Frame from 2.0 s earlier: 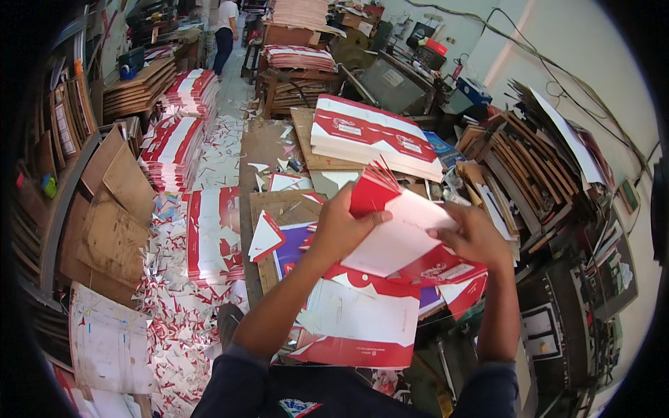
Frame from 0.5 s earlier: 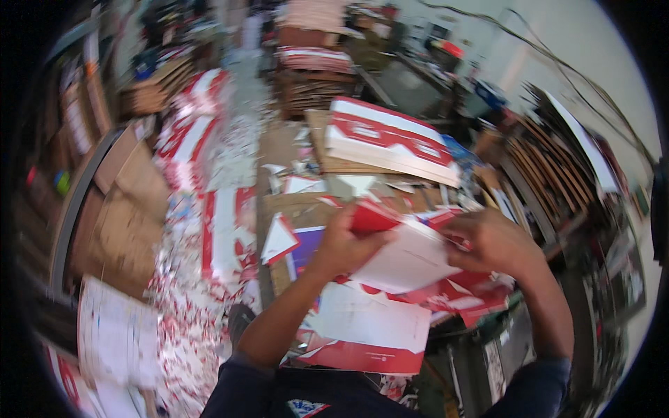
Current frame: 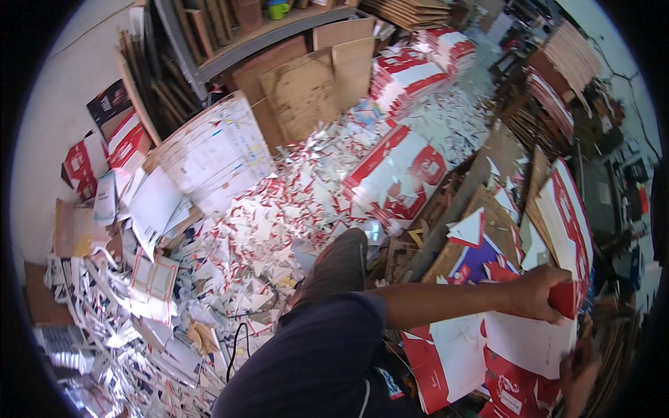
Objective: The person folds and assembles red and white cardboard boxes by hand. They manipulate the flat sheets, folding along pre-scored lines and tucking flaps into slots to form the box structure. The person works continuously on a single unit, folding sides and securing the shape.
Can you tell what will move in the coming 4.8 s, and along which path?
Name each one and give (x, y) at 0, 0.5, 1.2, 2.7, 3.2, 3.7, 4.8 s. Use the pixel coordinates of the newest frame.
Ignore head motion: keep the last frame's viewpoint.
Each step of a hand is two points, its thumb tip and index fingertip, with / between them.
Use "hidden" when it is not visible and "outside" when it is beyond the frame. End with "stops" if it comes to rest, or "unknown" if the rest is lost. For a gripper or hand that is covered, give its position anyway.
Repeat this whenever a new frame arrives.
stack of red and white cardboard box blanks: (528, 350) (521, 350) (523, 361) (520, 345) (522, 348) (521, 353) (513, 373)
left hand: (553, 326)/(565, 290) (549, 332)/(556, 290) (553, 336)/(566, 295) (556, 314)/(563, 283) (558, 312)/(562, 280) (542, 334)/(555, 305) (523, 363)/(542, 330)
right hand: (570, 361)/(574, 353) (573, 348)/(582, 332) (588, 355)/(584, 346) unknown

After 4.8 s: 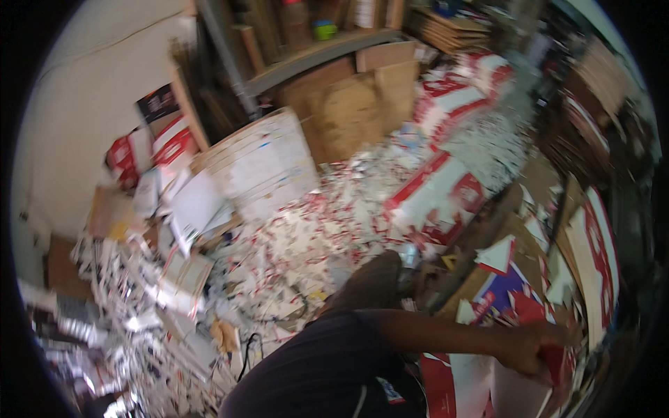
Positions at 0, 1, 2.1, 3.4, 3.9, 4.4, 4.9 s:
stack of red and white cardboard box blanks: (525, 395) (535, 404) (546, 386) (552, 386) (556, 387) (556, 389) (561, 394)
left hand: (535, 385)/(559, 352) (542, 351)/(555, 327) (580, 323)/(578, 313) (576, 319)/(572, 319) (571, 335)/(573, 328) (576, 333)/(580, 323) (573, 354)/(573, 349)
right hand: (558, 381)/(550, 371) (561, 349)/(566, 342) (568, 367)/(585, 353) (555, 368)/(575, 360) (551, 370)/(572, 359) (551, 371)/(572, 360) (560, 365)/(580, 354)

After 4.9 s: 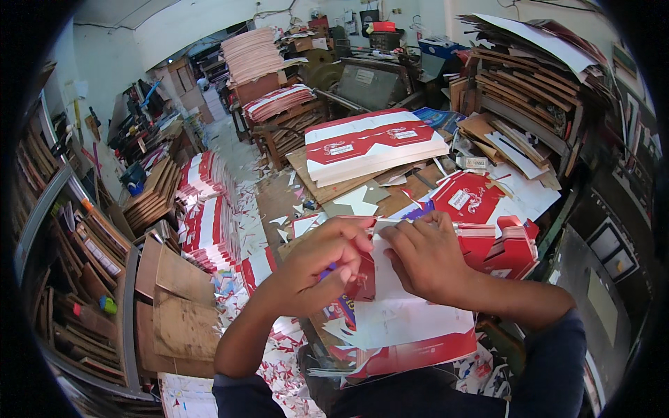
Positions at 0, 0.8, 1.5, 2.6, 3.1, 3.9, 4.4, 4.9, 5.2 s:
stack of red and white cardboard box blanks: (423, 261) (415, 260) (408, 261) (412, 261) (421, 255) (416, 250) (415, 251) (418, 254) (421, 257)
left hand: (355, 271)/(349, 271) (361, 241)/(360, 230) (364, 246)/(336, 223) (377, 261)/(368, 234) (359, 244)/(353, 221) (349, 244)/(355, 236) (344, 245)/(351, 234) (340, 239)/(340, 230) (363, 254)/(351, 239)
right hand: (397, 255)/(387, 234) (398, 253)/(390, 231) (398, 253)/(391, 230) (391, 249)/(389, 232) (386, 253)/(382, 231) (366, 260)/(374, 250) (363, 266)/(365, 257) (374, 265)/(365, 254) (330, 274)/(324, 248)

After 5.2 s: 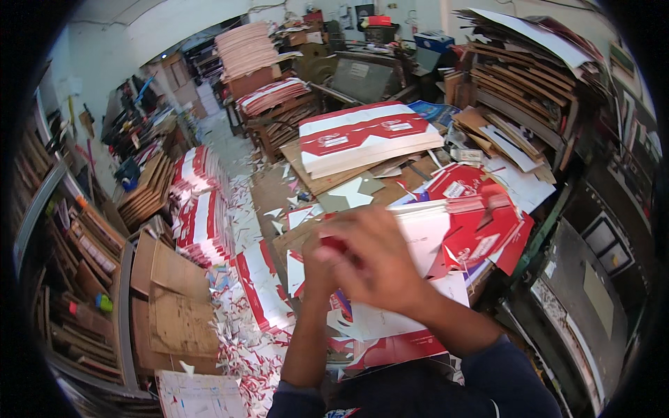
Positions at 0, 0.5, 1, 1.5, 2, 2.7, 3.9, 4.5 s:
stack of red and white cardboard box blanks: (413, 246) (408, 241) (410, 246) (406, 242) (413, 259) (413, 256) (403, 260) (416, 243)
left hand: (353, 245)/(340, 231) (355, 252)/(348, 238) (352, 246)/(342, 234) (348, 246)/(336, 224) (360, 254)/(342, 234) (363, 263)/(337, 234) (348, 258)/(335, 245) (354, 235)/(334, 227)
right hand: (320, 266)/(314, 239) (376, 232)/(370, 217) (364, 255)/(362, 234) (370, 247)/(361, 225) (380, 245)/(385, 237) (361, 246)/(363, 253) (265, 303)/(239, 234) (487, 232)/(484, 185)

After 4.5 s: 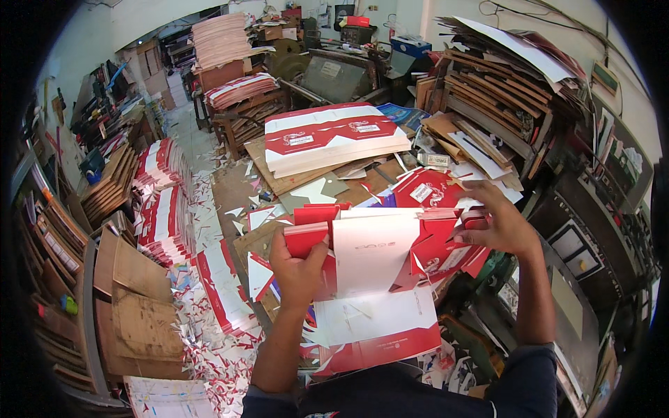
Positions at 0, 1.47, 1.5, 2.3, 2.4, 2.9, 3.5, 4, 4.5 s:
stack of red and white cardboard box blanks: (389, 249) (376, 262) (376, 261) (363, 269) (365, 268) (379, 258) (375, 264) (367, 262) (372, 278)
left hand: (326, 238)/(305, 228) (313, 267)/(289, 239) (312, 264)/(289, 239) (313, 261)/(297, 245) (312, 261)/(296, 246) (308, 254)/(292, 237) (308, 253)/(292, 239) (301, 257)/(282, 243) (308, 269)/(289, 252)
right hand: (462, 240)/(462, 194) (466, 256)/(466, 233) (466, 256)/(467, 232) (369, 274)/(361, 227) (407, 267)/(403, 206) (466, 256)/(473, 238) (481, 259)/(486, 237) (323, 228)/(314, 231) (308, 258)/(300, 266)

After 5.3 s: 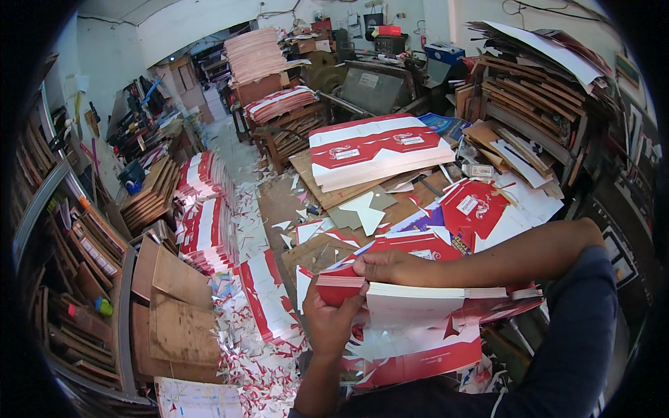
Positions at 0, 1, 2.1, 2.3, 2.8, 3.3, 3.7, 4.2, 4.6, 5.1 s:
stack of red and white cardboard box blanks: (423, 303) (413, 280) (399, 282) (407, 276) (406, 273) (400, 268) (404, 271) (392, 247) (385, 246) (387, 262)
left hand: (365, 290)/(344, 271) (354, 272)/(334, 262) (346, 304)/(336, 292) (353, 303)/(344, 292) (368, 293)/(352, 271) (361, 295)/(351, 277) (345, 296)/(329, 278) (304, 280)/(286, 257) (328, 258)/(318, 251) (330, 254)/(324, 247)
right hand: (355, 267)/(347, 284) (472, 264)/(451, 197) (479, 296)/(517, 261) (435, 314)/(462, 280) (510, 246)/(504, 235) (512, 259)/(525, 243) (458, 305)/(489, 280) (480, 260)/(486, 237) (462, 257)/(466, 242) (467, 259)/(466, 250)

